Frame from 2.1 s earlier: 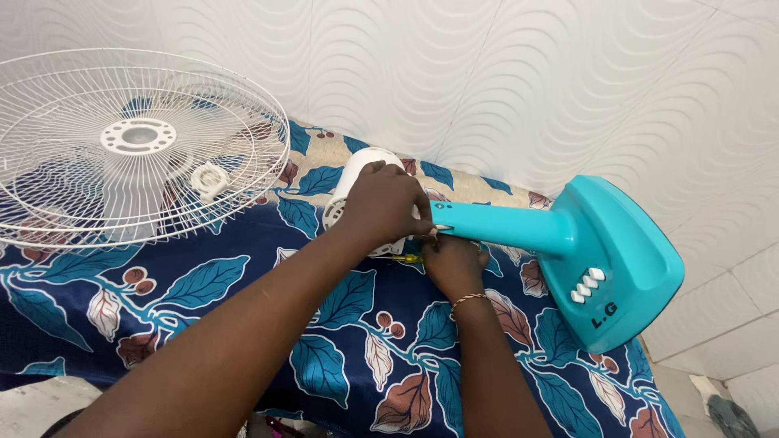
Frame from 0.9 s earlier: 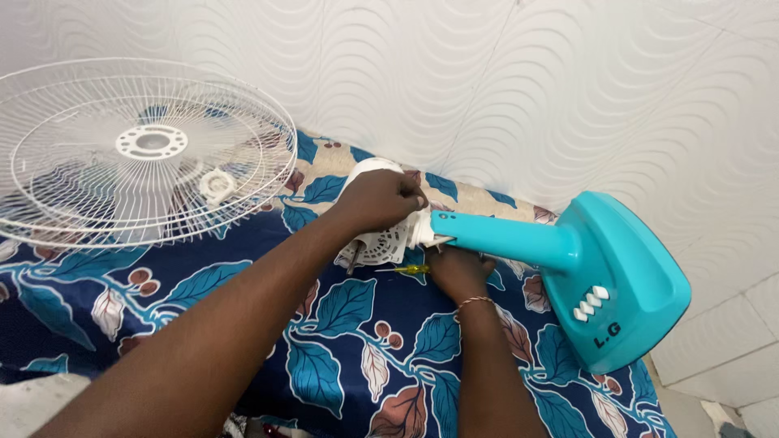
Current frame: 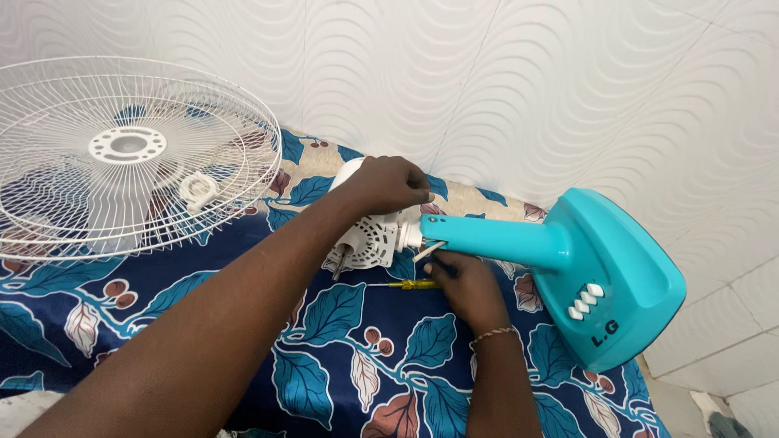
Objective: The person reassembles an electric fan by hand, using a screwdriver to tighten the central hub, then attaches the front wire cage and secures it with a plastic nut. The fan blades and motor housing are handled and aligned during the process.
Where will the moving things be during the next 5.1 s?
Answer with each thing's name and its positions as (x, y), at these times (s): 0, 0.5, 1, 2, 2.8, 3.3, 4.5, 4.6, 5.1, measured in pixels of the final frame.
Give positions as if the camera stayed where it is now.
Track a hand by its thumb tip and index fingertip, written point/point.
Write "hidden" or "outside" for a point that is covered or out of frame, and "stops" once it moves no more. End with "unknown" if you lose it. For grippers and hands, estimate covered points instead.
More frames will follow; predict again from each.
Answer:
left hand: (429, 200)/(423, 194) (424, 190)/(418, 192) (399, 206)/(404, 205) (402, 201)/(404, 199) (412, 191)/(426, 184) (441, 157)/(444, 147) (408, 184)/(407, 175) (410, 179)/(403, 169) (410, 176)/(401, 175)
right hand: (427, 267)/(432, 255) (418, 261)/(417, 258) (422, 252)/(425, 249) (427, 249)/(427, 249) (423, 258)/(421, 253) (460, 226)/(458, 214) (422, 191)/(415, 187) (411, 197)/(411, 183) (410, 203)/(417, 188)

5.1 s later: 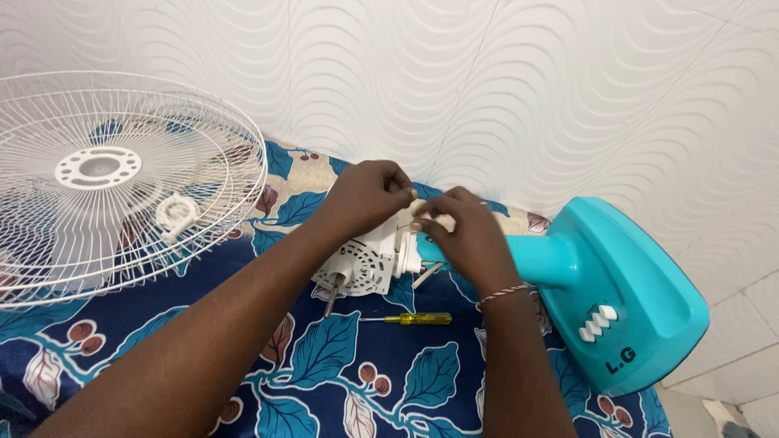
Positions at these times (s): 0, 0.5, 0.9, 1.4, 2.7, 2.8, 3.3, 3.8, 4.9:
teal fan stand with white motor housing: (528, 259) (528, 259) (528, 259) (528, 259) (528, 266) (525, 266) (530, 264) (529, 266) (626, 312)
left hand: (412, 196)/(402, 194) (414, 194)/(404, 190) (431, 240)/(429, 226) (424, 238)/(420, 231) (404, 206)/(410, 202) (406, 205)/(411, 200) (410, 200)/(407, 198) (409, 176)/(418, 172) (334, 350)/(341, 266)
right hand: (414, 226)/(420, 209) (419, 217)/(419, 205) (434, 270)/(440, 249) (435, 272)/(465, 274) (419, 243)/(408, 235) (421, 244)/(412, 228) (415, 232)/(441, 201) (418, 199)/(417, 203) (500, 301)/(503, 255)

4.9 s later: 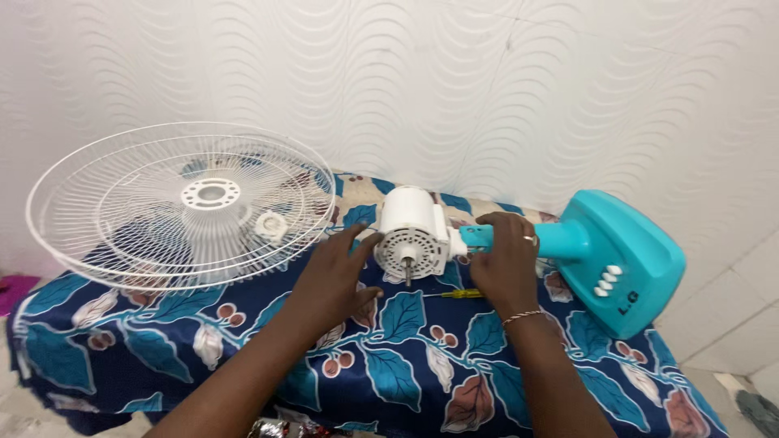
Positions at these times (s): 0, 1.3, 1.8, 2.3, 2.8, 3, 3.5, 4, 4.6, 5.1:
teal fan stand with white motor housing: (548, 240) (510, 223) (513, 225) (507, 241) (505, 240) (507, 239) (492, 245) stops
white wire rear guard with perforated hub: (211, 193) (211, 193) (211, 193) (211, 193) (211, 193) (211, 193) (211, 193) (163, 205) (165, 124) (348, 121)
left hand: (379, 294)/(380, 236) (400, 188)/(393, 186) (406, 201)/(392, 186) (405, 200)/(392, 184) (403, 201)/(390, 184) (403, 200)/(387, 175) (214, 183)/(199, 171) outside outside (192, 133)/(172, 104)
right hand: (479, 251)/(478, 220) (441, 220)/(436, 199) (454, 238)/(455, 207) (456, 245)/(453, 220) (456, 234)/(456, 207) (454, 211)/(454, 188) (291, 177)/(290, 166) (283, 223)/(306, 206) (317, 150)/(334, 124) (497, 138)/(507, 123)

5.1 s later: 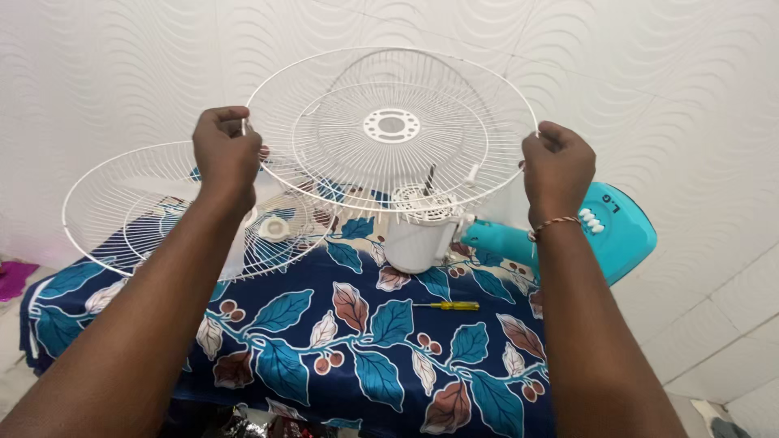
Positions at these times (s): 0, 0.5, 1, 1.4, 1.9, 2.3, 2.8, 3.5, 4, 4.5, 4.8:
white wire rear guard with perforated hub: (391, 125) (423, 157) (432, 167) (439, 192) (433, 202) (429, 204) (436, 211) (429, 203) stops
left hand: (258, 134)/(244, 109) (293, 155)/(284, 139) (303, 148)/(295, 140) (315, 167)/(311, 164) (311, 177)/(302, 167) (315, 159)/(303, 151) (305, 182)/(297, 169) (307, 169)/(293, 198) (302, 169)/(292, 152) (313, 154)/(313, 152) (319, 147)/(320, 145)
right hand: (531, 139)/(541, 126) (572, 168)/(572, 165) (582, 183)/(577, 185) (592, 199)/(582, 202) (578, 217)/(571, 225) (584, 230)/(567, 246) (586, 214)/(585, 211) (552, 198)/(546, 195) (548, 191)/(534, 181) (542, 216)/(535, 208) (543, 217)/(543, 203)

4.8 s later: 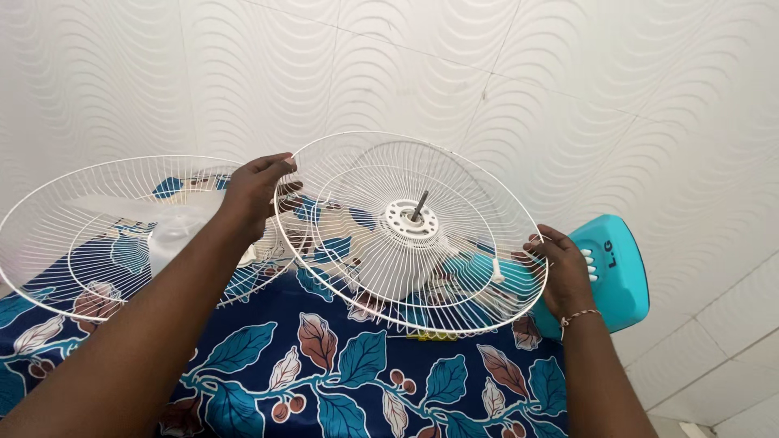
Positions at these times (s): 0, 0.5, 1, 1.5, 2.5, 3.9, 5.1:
white plastic nut: (240, 256) (240, 256) (240, 256) (240, 256) (240, 256) hidden (189, 180)
left hand: (289, 165)/(292, 161) (295, 162)/(288, 165) (289, 156)/(294, 166) (298, 156)/(306, 161) (297, 156)/(297, 152) (202, 243)/(170, 214) (188, 186)/(178, 163)
right hand: (536, 243)/(537, 226) (542, 231)/(527, 228) (545, 237)/(536, 229) (555, 242)/(547, 240) (564, 215)/(571, 230) (191, 262)/(203, 247) (172, 194)/(214, 163)

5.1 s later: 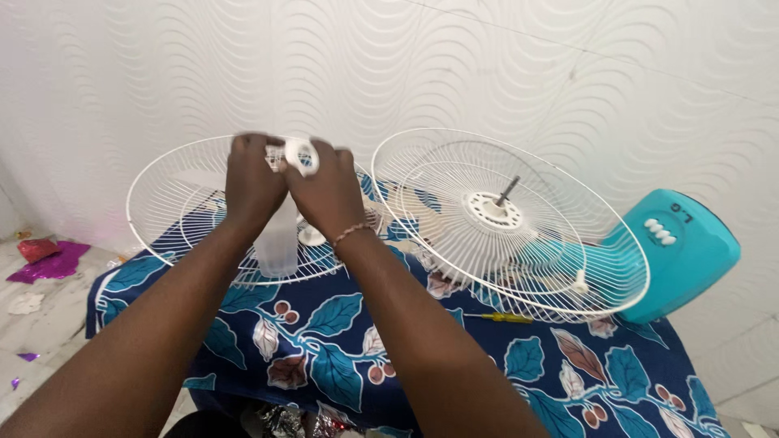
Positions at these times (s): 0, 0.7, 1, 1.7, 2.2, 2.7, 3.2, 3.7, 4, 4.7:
white plastic nut: (301, 156) (489, 150) (505, 178) (497, 195) (492, 201) (487, 207) (488, 203) (488, 206) (486, 204) (495, 202)
left hand: (286, 162)/(278, 141) (466, 187)/(465, 160) (478, 233)/(483, 200) (475, 242)/(473, 200) (473, 243)/(479, 194) (474, 246)/(481, 193) (472, 244)/(484, 190) (474, 244)/(479, 193) (473, 244)/(481, 191) (478, 241)/(473, 192)
right hand: (282, 168)/(313, 142) (474, 169)/(499, 143) (496, 202)/(510, 173) (486, 212)/(501, 193) (489, 222)/(498, 198) (484, 220)/(498, 207) (472, 218)/(494, 198) (479, 219)/(505, 208) (496, 214)/(498, 201) (489, 217)/(502, 201)

